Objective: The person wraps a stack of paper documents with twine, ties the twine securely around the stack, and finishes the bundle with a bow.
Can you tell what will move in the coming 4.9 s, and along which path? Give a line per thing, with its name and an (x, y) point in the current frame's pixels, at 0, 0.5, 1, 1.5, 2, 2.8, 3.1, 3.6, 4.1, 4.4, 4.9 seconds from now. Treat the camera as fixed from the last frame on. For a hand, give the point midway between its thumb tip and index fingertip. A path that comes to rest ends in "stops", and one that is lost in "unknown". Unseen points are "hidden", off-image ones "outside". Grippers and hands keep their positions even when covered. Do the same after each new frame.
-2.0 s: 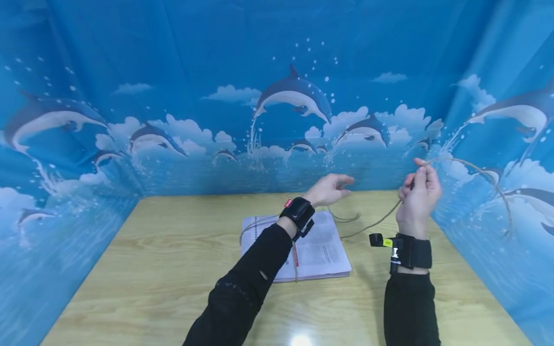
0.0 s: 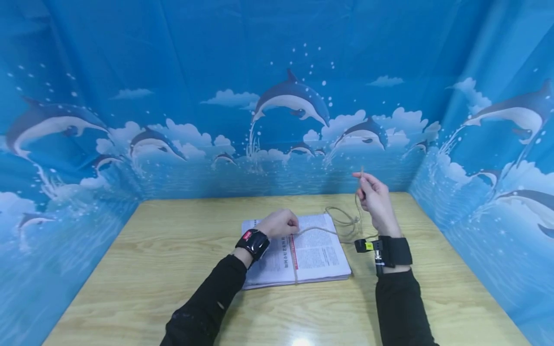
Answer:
length of brown twine: (334, 230) (332, 229) (331, 228) (331, 225) (321, 221) (291, 232) stops
left hand: (297, 233) (286, 217) (302, 189) (323, 184) (294, 169) (244, 200) (232, 220) (215, 224) (228, 239) (227, 240) (225, 234)
right hand: (356, 175) (349, 184) (340, 185) (336, 187) (330, 193) (312, 209) (310, 210) (307, 213) (306, 214) (305, 217) (302, 226)

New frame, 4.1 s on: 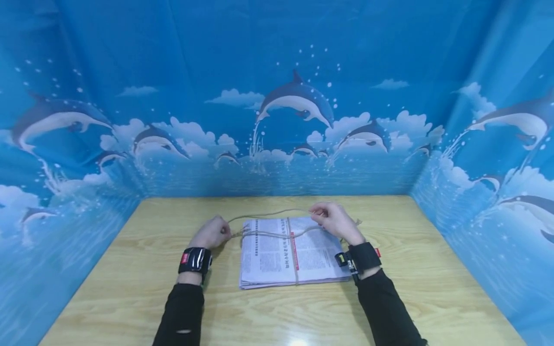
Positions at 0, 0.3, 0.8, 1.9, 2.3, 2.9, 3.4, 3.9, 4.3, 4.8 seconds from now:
length of brown twine: (289, 234) (290, 234) (291, 234) (293, 229) (296, 229) (302, 224) (303, 223) (303, 224) (303, 222) (303, 219)
left hand: (229, 238) (228, 239) (226, 233) (239, 215) (256, 207) (269, 226) (274, 229) (271, 228) (277, 236) (284, 234)
right hand: (308, 215) (307, 218) (304, 226) (299, 236) (297, 239) (292, 233) (292, 239) (291, 246) (290, 240) (288, 239)

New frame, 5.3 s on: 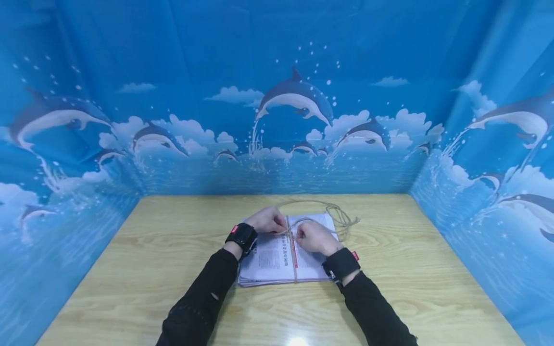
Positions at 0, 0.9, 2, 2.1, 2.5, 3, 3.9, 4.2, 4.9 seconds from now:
left hand: (283, 232) (272, 222) (265, 227) (267, 229) (276, 224) (282, 222) (264, 226) (266, 225) (279, 220)
right hand: (298, 241) (313, 246) (322, 249) (326, 248) (329, 247) (323, 233) (333, 245) (347, 246) (333, 235)

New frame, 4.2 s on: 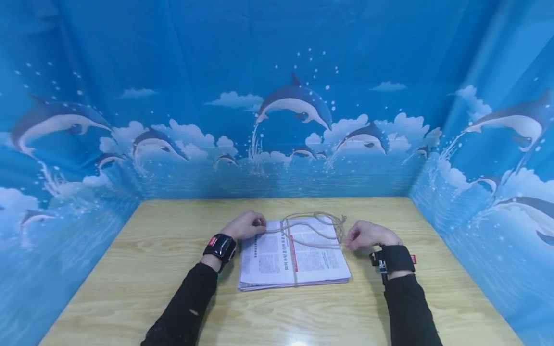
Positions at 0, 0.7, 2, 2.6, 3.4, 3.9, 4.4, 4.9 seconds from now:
length of brown twine: (303, 228) (305, 227) (308, 227) (309, 228) (308, 228) (308, 229) (296, 229) (290, 231)
left hand: (266, 229) (279, 223) (284, 235) (282, 228) (300, 226) (303, 224) (277, 210) (241, 217)
right hand: (347, 249) (333, 238) (354, 221) (374, 202) (350, 213) stops

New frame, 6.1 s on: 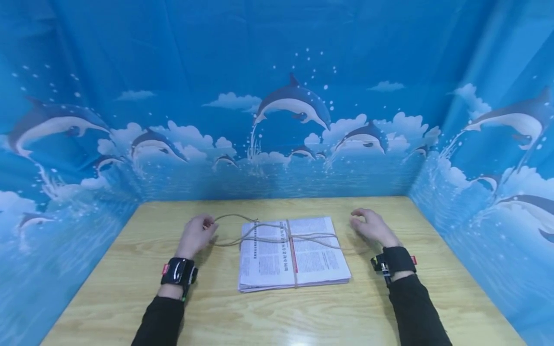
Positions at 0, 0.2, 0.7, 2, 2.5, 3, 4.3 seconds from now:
length of brown twine: (279, 237) (280, 237) (281, 238) (291, 238) stops
left hand: (215, 225) (238, 234) (243, 235) (223, 242) (207, 237) (247, 234) (238, 246)
right hand: (349, 219) (331, 234) (316, 244) (359, 224) (352, 220) (318, 239) (327, 242)

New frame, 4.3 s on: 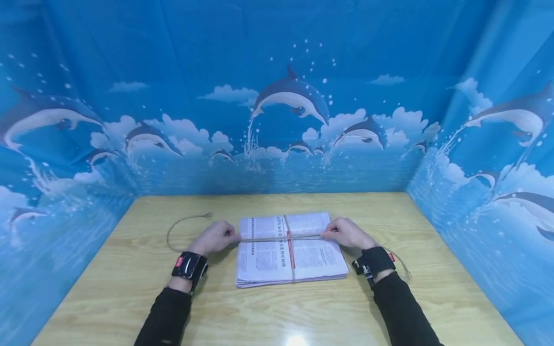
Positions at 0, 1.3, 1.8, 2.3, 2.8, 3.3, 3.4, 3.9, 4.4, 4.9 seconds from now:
left hand: (234, 242) (240, 229) (234, 237) (234, 239) (230, 254) (224, 238) (224, 240) (236, 250) (225, 233) (221, 237)
right hand: (324, 239) (331, 245) (329, 248) (329, 245) (325, 232) (323, 233) (322, 231) (318, 221) (328, 227) (330, 233)

